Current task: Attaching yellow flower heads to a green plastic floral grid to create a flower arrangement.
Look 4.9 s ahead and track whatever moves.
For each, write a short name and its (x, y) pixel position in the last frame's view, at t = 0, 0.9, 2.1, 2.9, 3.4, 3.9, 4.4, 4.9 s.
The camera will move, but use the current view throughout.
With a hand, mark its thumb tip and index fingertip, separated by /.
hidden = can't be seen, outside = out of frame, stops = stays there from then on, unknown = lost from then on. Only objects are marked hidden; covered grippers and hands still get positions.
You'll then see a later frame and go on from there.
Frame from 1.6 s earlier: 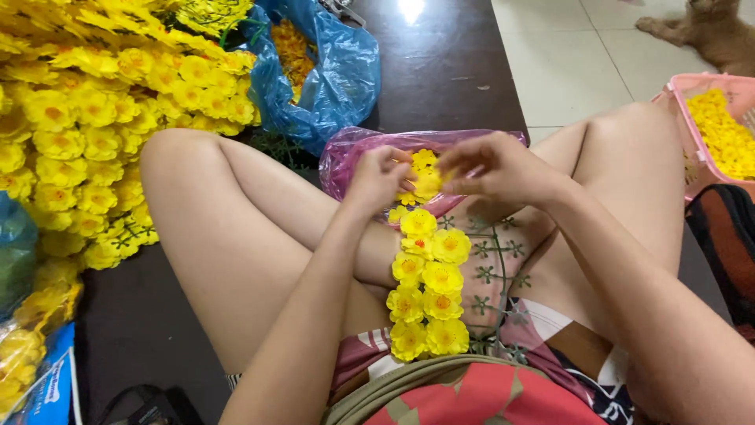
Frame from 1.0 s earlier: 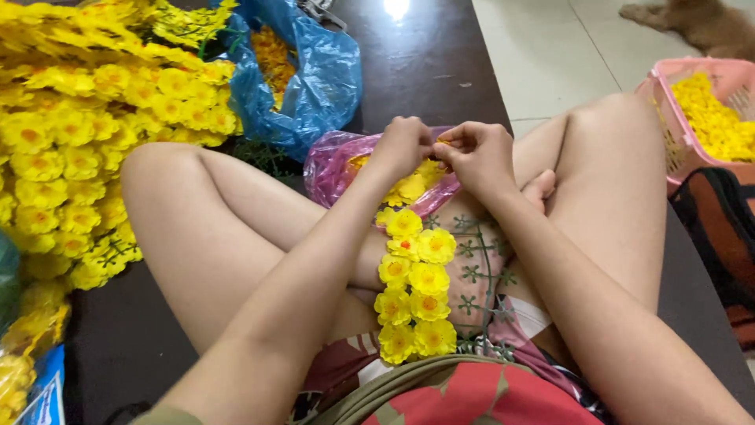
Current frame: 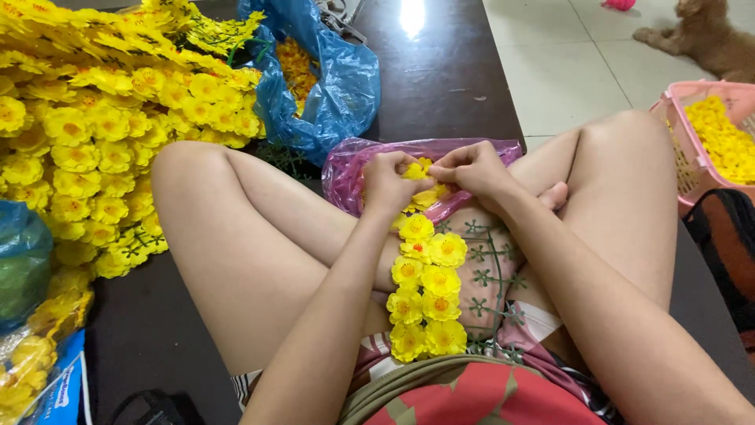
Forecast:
left hand: (432, 186)/(418, 164) (427, 176)/(411, 160) (407, 155)/(407, 155) (393, 185)/(394, 184) (418, 202)/(424, 193) (413, 189)/(419, 175) (405, 176)/(410, 170) (419, 153)/(416, 146)
right hand: (430, 171)/(432, 167) (426, 166)/(430, 162) (438, 167)/(438, 163) (473, 162)/(478, 160) (444, 190)/(444, 187) (441, 157)/(441, 155) (443, 152)/(447, 151) (445, 144)/(445, 145)

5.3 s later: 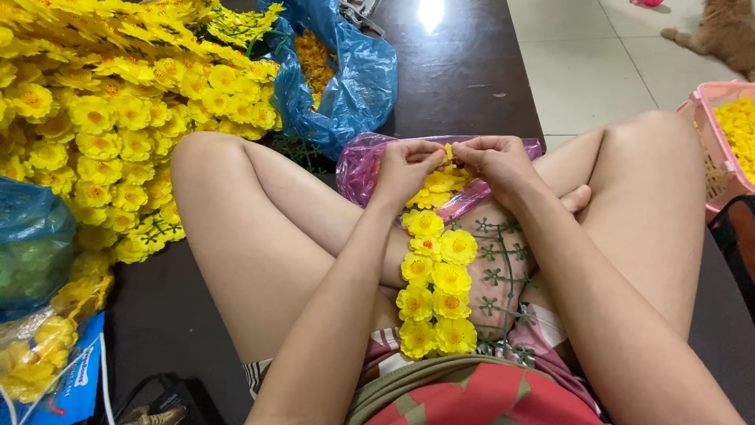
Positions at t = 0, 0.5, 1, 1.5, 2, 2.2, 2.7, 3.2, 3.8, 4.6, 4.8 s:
yellow artificial flower head: (448, 151) (452, 163) hidden hidden hidden hidden hidden (438, 171) (437, 167) stops
left hand: (447, 150)/(445, 143) (420, 176)/(435, 166) (419, 186)/(417, 179) (445, 207)/(451, 200) (455, 217)/(452, 210) (441, 191)/(438, 187) (418, 175)/(407, 165) (418, 152)/(418, 153) (436, 164)/(438, 157) stops
right hand: (450, 149)/(452, 150) (454, 174)/(449, 165) (470, 210)/(492, 176) (470, 206)/(486, 174) (468, 205)/(486, 174) (468, 206)/(484, 175) (487, 181)/(482, 171) (438, 170)/(440, 163) (439, 173)/(443, 166) (439, 170)/(444, 162) (440, 166)/(445, 159)

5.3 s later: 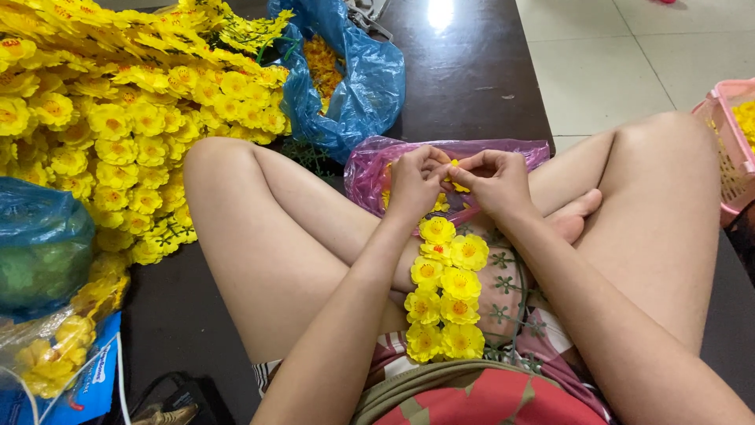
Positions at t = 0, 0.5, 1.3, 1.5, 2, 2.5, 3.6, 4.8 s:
yellow artificial flower head: (454, 172) (454, 170) (453, 163) (453, 165) (456, 169) (481, 157) (495, 153) (461, 167)
left hand: (447, 168)/(451, 162) (451, 166)/(455, 161) (446, 155)/(448, 150) (448, 157)/(454, 154) (442, 164)/(449, 153) (416, 192)/(411, 185) (426, 176)/(420, 173) (448, 156)/(452, 147)
right hand: (448, 169)/(455, 164) (452, 171)/(457, 164) (453, 168)/(457, 160) (454, 166)/(457, 159) (448, 162)/(453, 148) (472, 152)/(476, 146) (494, 145)/(495, 143) (452, 173)/(460, 164)

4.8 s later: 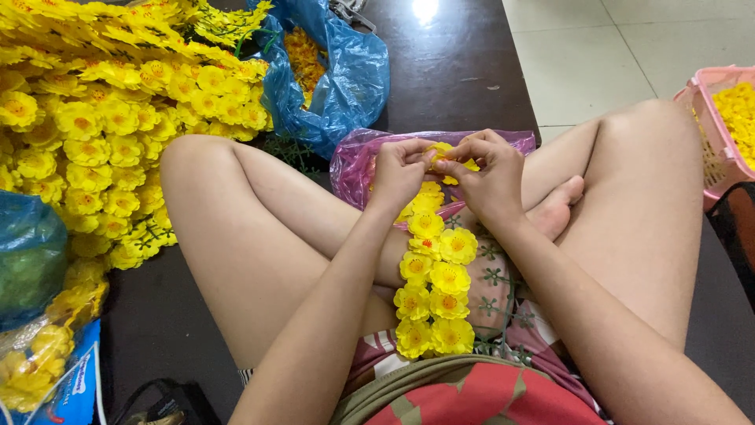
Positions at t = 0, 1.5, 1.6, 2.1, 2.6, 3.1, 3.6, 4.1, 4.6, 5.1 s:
pink plastic bag of petals: (423, 172) (424, 174) (424, 172) (422, 171) (426, 163) (427, 152) (414, 150) (401, 150) stops
yellow artificial flower head: (448, 158) (482, 141) (503, 134) (507, 136) (468, 172) (465, 161) (452, 162) (449, 167) (455, 170) (456, 167)
left hand: (434, 148)/(438, 139) (381, 149)/(383, 150) (384, 162)/(389, 155) (438, 160)/(435, 157) (409, 155)/(412, 134) (400, 94)/(413, 88) (369, 74)/(377, 82) (419, 157)/(429, 163) (412, 168)/(419, 164) (398, 157)/(401, 150)
right hand: (439, 165)/(447, 155) (471, 134)/(475, 129) (497, 126)/(500, 120) (501, 127)/(503, 125) (466, 182)/(465, 173) (467, 181)/(473, 185) (455, 179)/(450, 172) (450, 183)/(445, 172) (451, 182)/(447, 172) (453, 178)/(449, 167)

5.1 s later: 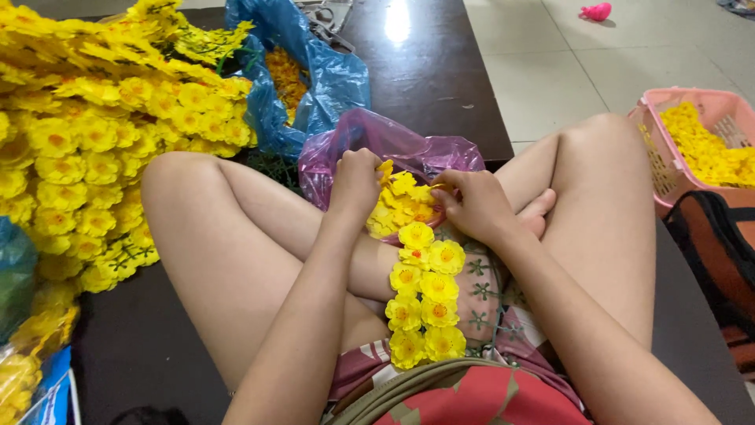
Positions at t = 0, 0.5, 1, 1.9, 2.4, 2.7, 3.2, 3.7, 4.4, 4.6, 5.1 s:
yellow artificial flower head: (439, 185) (437, 187) (440, 183) (452, 167) (453, 168) (452, 168) (455, 159) (439, 174) (445, 172) (461, 164) (437, 167)
yellow fabric petal layer: hidden (400, 185) (406, 186) (429, 190) (428, 189) (411, 183) (411, 179) (412, 177) (421, 177) (424, 180) (395, 173)
left hand: (384, 176)/(386, 169) (399, 189)/(391, 176) (399, 190)/(390, 179) (424, 179)/(424, 174) (419, 189)/(416, 177) (418, 189)/(409, 168) (413, 183)/(399, 170) (422, 180)/(406, 173) (425, 188)/(414, 168) (412, 185)/(401, 158) (391, 163)/(386, 163)
right hand: (436, 196)/(432, 185) (432, 194)/(428, 185) (432, 190)/(426, 179) (432, 190)/(444, 157) (430, 190)/(445, 161) (428, 188)/(443, 162) (430, 181)/(447, 141) (419, 196)/(427, 163) (424, 185)/(434, 159) (440, 170)/(454, 151) (422, 178)/(428, 157)

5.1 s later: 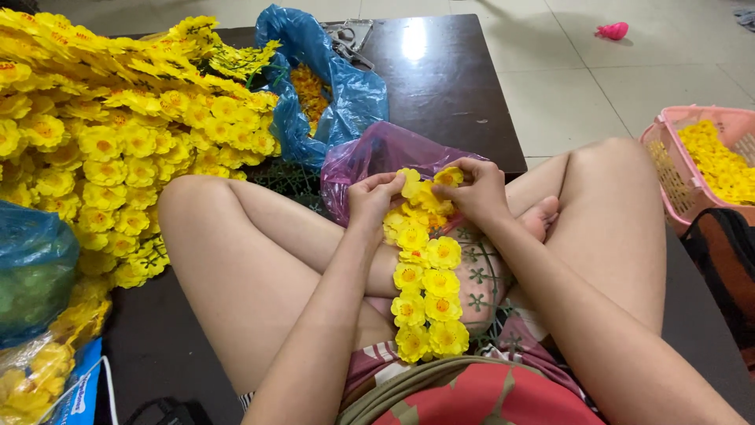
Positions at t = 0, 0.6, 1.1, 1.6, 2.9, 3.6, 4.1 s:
yellow artificial flower head: (448, 178) (430, 187) (424, 188) (426, 188) (427, 193) stops
left hand: (405, 173)/(400, 173) (400, 177)/(385, 179) (420, 178)/(417, 176) (423, 176)/(422, 175) (414, 187)/(413, 186) stops
right hand: (434, 188)/(440, 168) (414, 190)/(414, 175) (422, 198)/(427, 183) (430, 188)/(432, 183) (422, 206)/(432, 194) (421, 209)/(435, 197) (425, 198)/(435, 196)

